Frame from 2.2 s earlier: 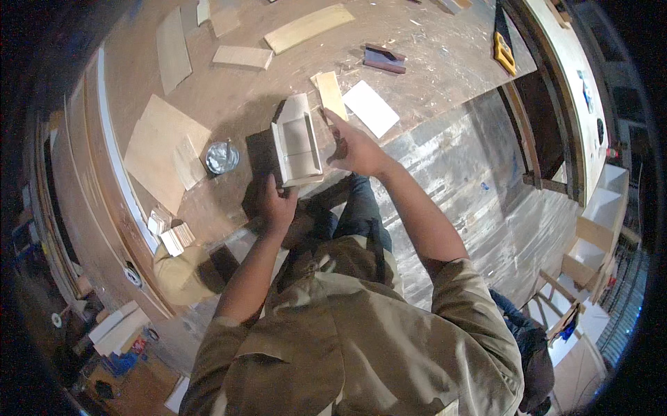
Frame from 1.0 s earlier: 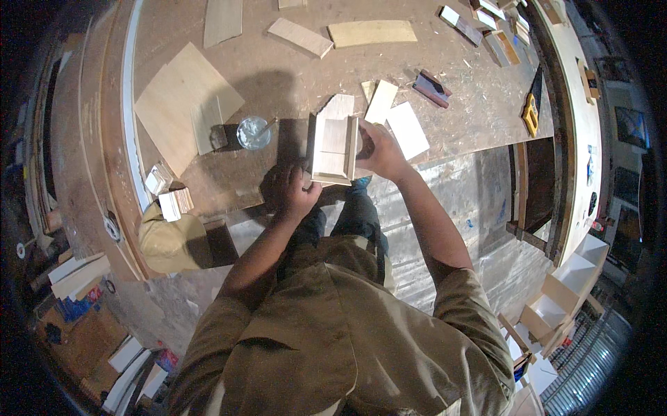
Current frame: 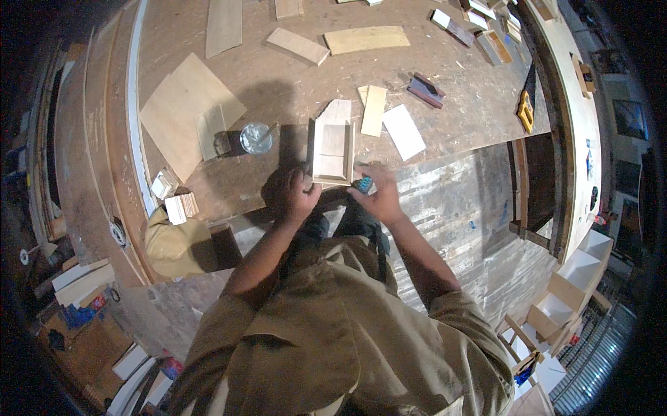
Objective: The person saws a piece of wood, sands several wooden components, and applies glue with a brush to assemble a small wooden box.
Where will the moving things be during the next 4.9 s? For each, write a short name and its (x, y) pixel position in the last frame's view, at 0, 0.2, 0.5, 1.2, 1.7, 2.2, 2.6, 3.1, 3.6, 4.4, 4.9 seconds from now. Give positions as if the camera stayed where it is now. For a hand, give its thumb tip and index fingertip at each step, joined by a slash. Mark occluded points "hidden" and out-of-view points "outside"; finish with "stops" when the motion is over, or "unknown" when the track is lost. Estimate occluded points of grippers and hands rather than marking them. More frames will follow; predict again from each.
small square plywood end panel with a white face: (331, 182) (336, 178) (333, 174) (320, 169) (318, 167) (324, 172) (333, 171) (339, 174) (346, 194) (335, 180) (402, 148)
left hand: (317, 184)/(306, 173) (318, 180)/(309, 169) (316, 174)/(309, 165) (306, 171)/(298, 175) (302, 168)/(294, 170) (314, 178)/(305, 177) (322, 189)/(311, 169) (328, 194)/(316, 168) (336, 207)/(330, 205) (320, 178)/(312, 168) (304, 193)/(297, 168)
right hand: (356, 184)/(360, 164) (351, 185)/(359, 170) (349, 178)/(356, 173) (342, 179)/(341, 169) (338, 180)/(340, 169) (348, 179)/(345, 170) (352, 177)/(352, 173) (357, 176)/(358, 173) (363, 198)/(363, 195) (347, 186)/(350, 180) (406, 153)/(408, 154)

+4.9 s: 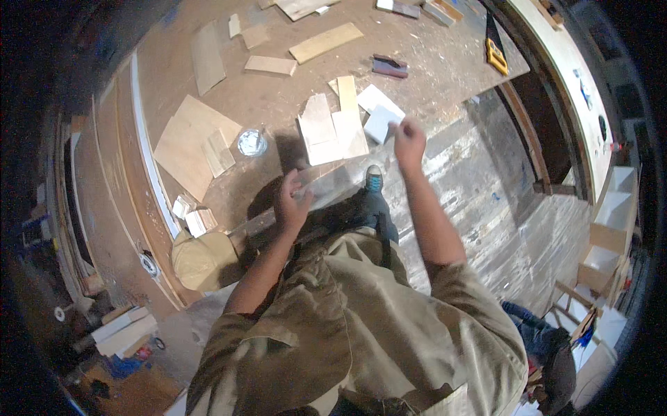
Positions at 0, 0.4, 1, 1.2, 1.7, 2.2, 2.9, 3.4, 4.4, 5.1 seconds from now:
small square plywood end panel with a white face: (381, 124) (386, 114) (386, 114) (386, 114) (386, 114) (386, 114) (386, 114) (386, 114) (378, 123) (336, 175)
rectangular plywood side panel: (350, 133) (348, 134) (342, 131) (336, 130) stops
left hand: (307, 190)/(295, 170) (288, 149)/(290, 151) (298, 152)/(293, 156) (307, 157)/(294, 157) (329, 178)/(307, 148) (346, 163)/(296, 147) (345, 162)/(294, 152) (344, 175)/(292, 156) (289, 196)/(282, 192) (312, 190)/(301, 179)
right hand: (387, 127)/(390, 127) (359, 138)/(368, 131) (342, 146)/(343, 139) (336, 149)/(340, 144) (332, 143)/(343, 147) (343, 138)/(344, 141) (339, 139)/(338, 143) (345, 140)/(347, 145) (384, 128)/(391, 114) (346, 172)/(347, 167)

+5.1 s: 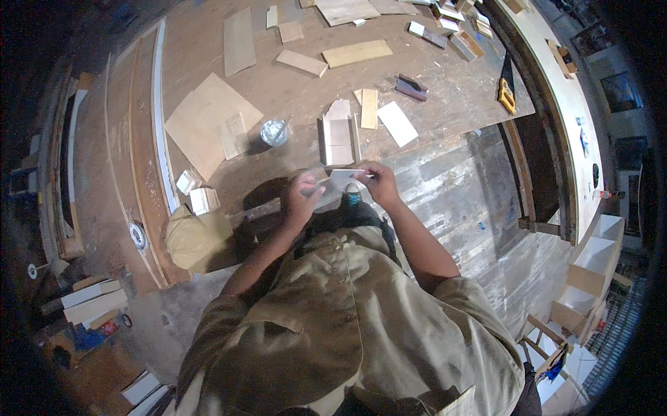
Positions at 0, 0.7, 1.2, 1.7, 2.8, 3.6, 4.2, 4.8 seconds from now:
left hand: (321, 188)/(311, 175) (317, 177)/(314, 173) (321, 176)/(318, 170) (324, 173)/(318, 176) (330, 175)/(326, 173) (327, 171)/(324, 169) stops

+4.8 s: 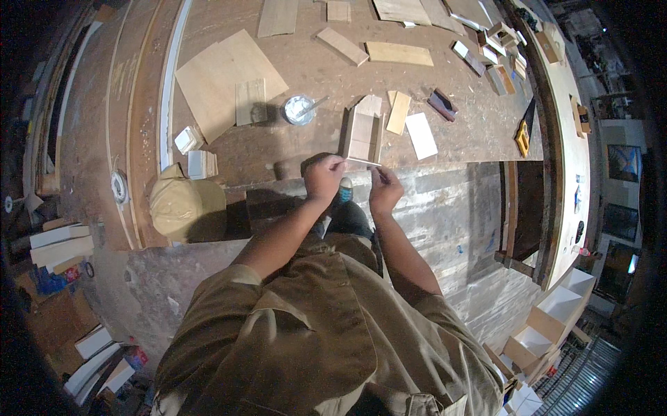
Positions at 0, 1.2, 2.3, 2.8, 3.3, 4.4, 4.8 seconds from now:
small square plywood end panel with a white face: (361, 163) (363, 162) (363, 161) (360, 163) (299, 212) (288, 109) (288, 115)
left hand: (345, 163)/(341, 160) (349, 163)/(340, 154) (348, 162)/(339, 152) (347, 164)/(338, 152) (286, 200)/(305, 197) (305, 123)/(296, 93) (303, 124)/(299, 98)
right hand: (374, 169)/(377, 166) (376, 147)/(387, 149) (376, 145)/(379, 149) (368, 171)/(376, 153) (324, 222)/(320, 214) (314, 123)/(316, 118) (318, 121)/(321, 120)

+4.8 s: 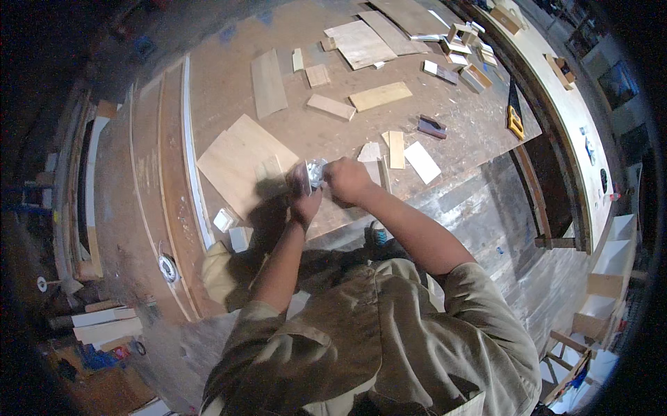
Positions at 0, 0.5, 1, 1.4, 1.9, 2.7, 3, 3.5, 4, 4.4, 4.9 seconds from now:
small square plywood end panel with a white face: (305, 181) (314, 198) (313, 203) (304, 202) (288, 215) (315, 215) (324, 210) (311, 218) (319, 211) (320, 211) (300, 199)
thin wooden glue brush stick: (322, 175) (339, 183) (336, 185) (348, 185) (351, 181) (339, 178) (338, 179) (340, 180) (346, 181) (353, 177) (355, 195)
left hand: (320, 186)/(310, 165) (322, 196)/(308, 179) (320, 198)/(307, 182) (317, 207)/(294, 192) (257, 214)/(287, 195) (313, 214)/(313, 193) (318, 202)/(319, 186) (301, 208)/(308, 196) (329, 215)/(307, 188) (329, 214)/(307, 186) (272, 188)/(310, 181)
right hand: (331, 180)/(333, 178) (336, 190)/(343, 188) (334, 188)/(338, 185) (356, 185)/(354, 186) (376, 188)/(372, 187) (355, 180)/(352, 179) (356, 181)/(353, 181) (361, 181)/(358, 184) (365, 184)/(365, 185) (374, 183)/(373, 183) (383, 207)/(373, 198)

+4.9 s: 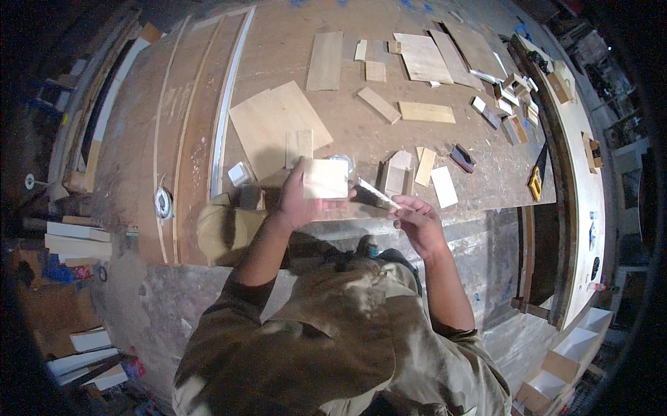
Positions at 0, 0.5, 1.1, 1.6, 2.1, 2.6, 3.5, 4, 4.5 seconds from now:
small square plywood end panel with a white face: (326, 179) (364, 235) (375, 216) (373, 216) (390, 212) (390, 209) (390, 208) (378, 218) (385, 215)
thin wooden glue brush stick: (378, 193) (435, 227) (446, 234) (455, 229) (467, 223) (469, 227) (471, 231) (469, 234) (458, 225)
left hand: (303, 158)/(341, 165) (353, 219)/(366, 229) (368, 201)/(368, 216) (390, 223)/(359, 210) (405, 214)/(372, 206) (404, 213)/(372, 202) (404, 210)/(369, 201) (396, 219)/(361, 210) (367, 210)/(376, 214)
right hand: (402, 213)/(395, 202) (440, 247)/(437, 240) (452, 251)/(447, 244) (460, 248)/(456, 242) (473, 244)/(470, 240) (474, 248)/(471, 243) (475, 252)/(474, 247) (472, 254)/(472, 249) (462, 244)/(459, 239)

